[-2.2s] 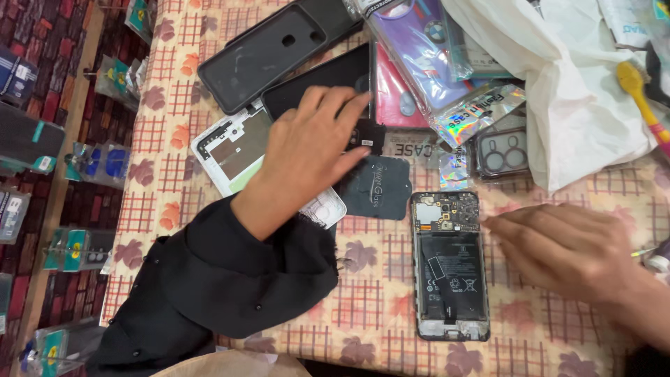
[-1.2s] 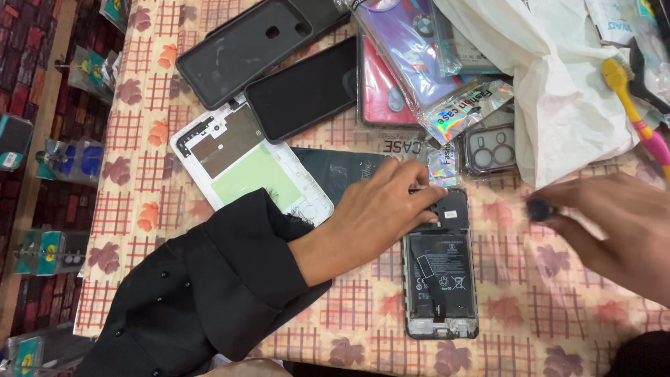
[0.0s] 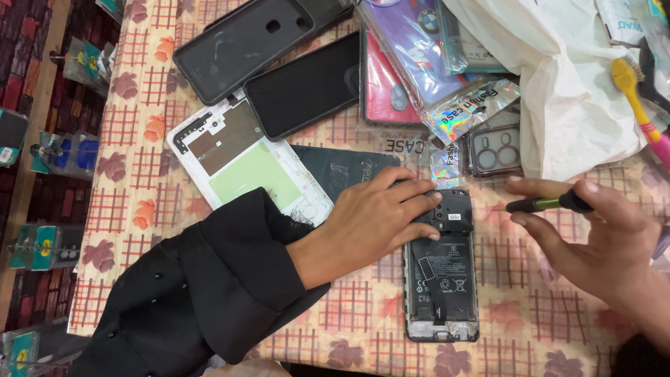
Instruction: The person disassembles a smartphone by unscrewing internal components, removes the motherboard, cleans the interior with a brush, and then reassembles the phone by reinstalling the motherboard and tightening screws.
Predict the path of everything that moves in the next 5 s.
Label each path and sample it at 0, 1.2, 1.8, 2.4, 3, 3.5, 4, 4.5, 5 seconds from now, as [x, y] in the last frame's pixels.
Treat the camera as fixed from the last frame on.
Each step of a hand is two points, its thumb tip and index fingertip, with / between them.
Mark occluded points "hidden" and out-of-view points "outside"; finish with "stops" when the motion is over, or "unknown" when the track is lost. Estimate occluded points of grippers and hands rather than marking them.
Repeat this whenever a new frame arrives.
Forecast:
green and black precision screwdriver: [546, 204] [544, 210] [533, 212] [587, 261] [572, 290] [561, 306] [569, 272] [554, 258] [555, 265]
left hand: [434, 238]/[435, 199] [355, 177]/[364, 169] [377, 162]/[367, 150] [443, 244]/[444, 209] [448, 244]/[441, 221] [446, 241]/[438, 219] [434, 219]/[434, 179] [416, 244]/[430, 240] [415, 253]/[428, 250]
right hand: [524, 227]/[576, 188] [515, 219]/[562, 183] [511, 228]/[554, 194] [538, 265]/[558, 244] [528, 296]/[542, 266] [521, 323]/[516, 273] [542, 273]/[529, 248] [528, 266]/[523, 245] [529, 276]/[522, 247]

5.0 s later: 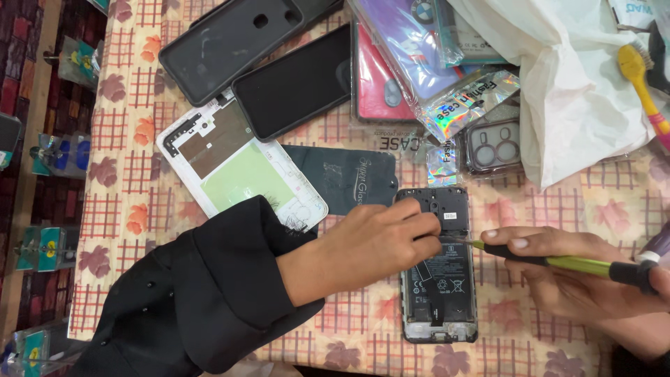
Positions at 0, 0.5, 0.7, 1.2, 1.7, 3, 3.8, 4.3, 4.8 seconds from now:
black plastic motherboard cover: [439, 207] [439, 207] [439, 207] [439, 207] [439, 207] [440, 207] [438, 208] [443, 208] [457, 221]
green and black precision screwdriver: [560, 262] [576, 287] [568, 291] [568, 297] [568, 298] [560, 221] [551, 223] [540, 241] [628, 210]
left hand: [411, 252]/[425, 249] [439, 233]/[439, 234] [442, 237]/[440, 235] [445, 241]/[441, 236] [446, 239]/[441, 236] [428, 217]/[439, 197] [426, 219]/[438, 201] [433, 227]/[442, 211] [466, 252]/[472, 245]
right hand: [532, 272]/[526, 243] [549, 277]/[509, 261] [544, 278]/[508, 262] [569, 298]/[530, 280] [560, 297]/[526, 287] [521, 219]/[563, 194] [525, 234]/[577, 208] [527, 260]/[565, 224] [583, 219]/[600, 202]

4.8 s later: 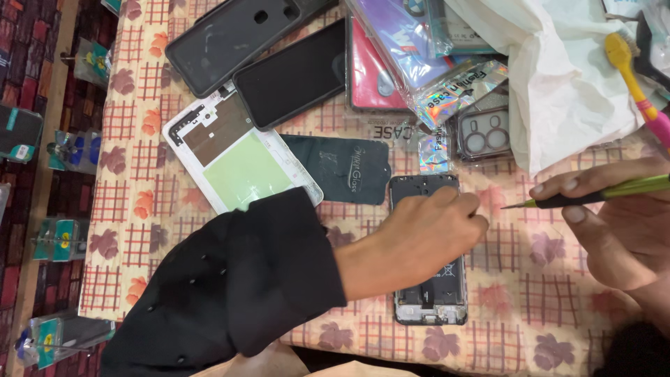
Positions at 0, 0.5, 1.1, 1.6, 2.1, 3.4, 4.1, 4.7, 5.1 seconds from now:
black plastic motherboard cover: [423, 186] [423, 186] [441, 204] [439, 204] [412, 201] [398, 197] [397, 195] [398, 194] [402, 191]
green and black precision screwdriver: [609, 193] [628, 186] [606, 187] [596, 190] [535, 210] [518, 215] [502, 210] [460, 194] [479, 186]
left hand: [454, 239]/[459, 232] [432, 197]/[441, 194] [416, 195]/[426, 191] [416, 195]/[426, 192] [382, 206]/[397, 191] stops
right hand: [566, 203]/[582, 185] [583, 202]/[603, 178] [566, 196]/[582, 175] [557, 199]/[563, 180] [581, 214]/[501, 199] [563, 224]/[496, 209] [477, 225]/[501, 199] [463, 215]/[484, 189] [474, 205]/[501, 161]

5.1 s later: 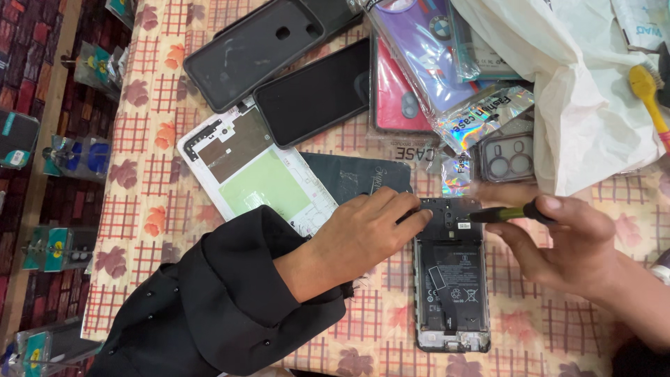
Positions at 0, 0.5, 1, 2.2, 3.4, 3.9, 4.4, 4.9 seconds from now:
black plastic motherboard cover: [449, 219] [449, 220] [451, 220] [449, 220] [447, 222] [414, 287] [422, 280] [447, 229]
green and black precision screwdriver: [508, 213] [507, 226] [510, 205] [504, 205] [505, 207] [470, 249] [476, 321] [510, 253]
opened smartphone with exposed battery: [451, 274] [452, 276] [454, 277] [451, 277] [448, 278] [419, 318] [429, 323] [452, 285]
left hand: [403, 230]/[423, 213] [401, 232]/[424, 213] [402, 236]/[426, 212] [412, 252]/[426, 208] [414, 252]/[433, 202] [424, 263]/[432, 226] [394, 344]/[435, 229] [419, 287]/[434, 221]
right hand: [499, 230]/[535, 191] [493, 231]/[531, 214] [510, 223]/[551, 202] [497, 231]/[540, 209] [492, 220]/[548, 194] [456, 276]/[507, 230] [448, 321]/[452, 291] [474, 258]/[494, 240]

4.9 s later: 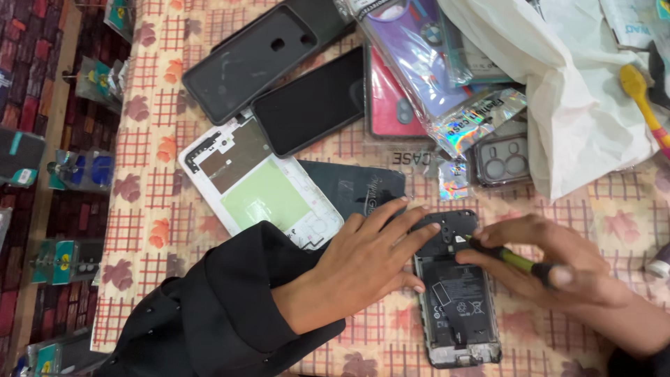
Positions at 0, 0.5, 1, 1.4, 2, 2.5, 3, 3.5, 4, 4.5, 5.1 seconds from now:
green and black precision screwdriver: [509, 257] [512, 239] [489, 250] [484, 250] [494, 228] [486, 240] [508, 227] [510, 241] [508, 234] [516, 233] [510, 232]
right hand: [473, 262]/[492, 245] [475, 254]/[506, 233] [504, 255]/[471, 241] [475, 256]/[476, 233] [485, 250]/[540, 231] [488, 248]/[536, 235] [496, 245]/[555, 221] [497, 255]/[552, 244] [493, 267]/[565, 241] [478, 244]/[563, 225] [507, 246]/[557, 234]

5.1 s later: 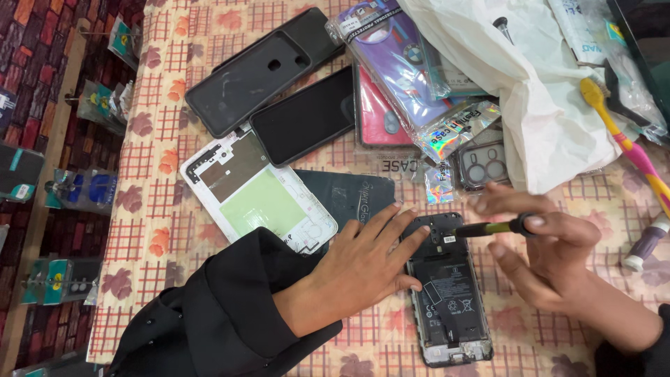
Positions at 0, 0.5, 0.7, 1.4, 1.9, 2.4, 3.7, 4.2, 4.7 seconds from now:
black plastic motherboard cover: [437, 236] [438, 235] [438, 235] [437, 238] [438, 241] [441, 237] [444, 240] [365, 185] [360, 190]
green and black precision screwdriver: [494, 227] [494, 229] [496, 227] [493, 235] [503, 229] [495, 236] [562, 225] [556, 225] [534, 231]
left hand: [418, 291]/[422, 228] [418, 290]/[423, 227] [418, 291]/[423, 228] [421, 271]/[412, 213] [426, 271]/[408, 224] [422, 265]/[404, 225] [422, 263]/[416, 215] [348, 191]/[349, 172] [334, 186]/[355, 182]
right hand: [493, 242]/[535, 224] [478, 246]/[532, 222] [474, 254]/[538, 227] [466, 244]/[533, 224] [477, 247]/[539, 223] [479, 252]/[541, 237] [525, 231]/[607, 209] [522, 229]/[605, 211] [503, 240]/[573, 229]

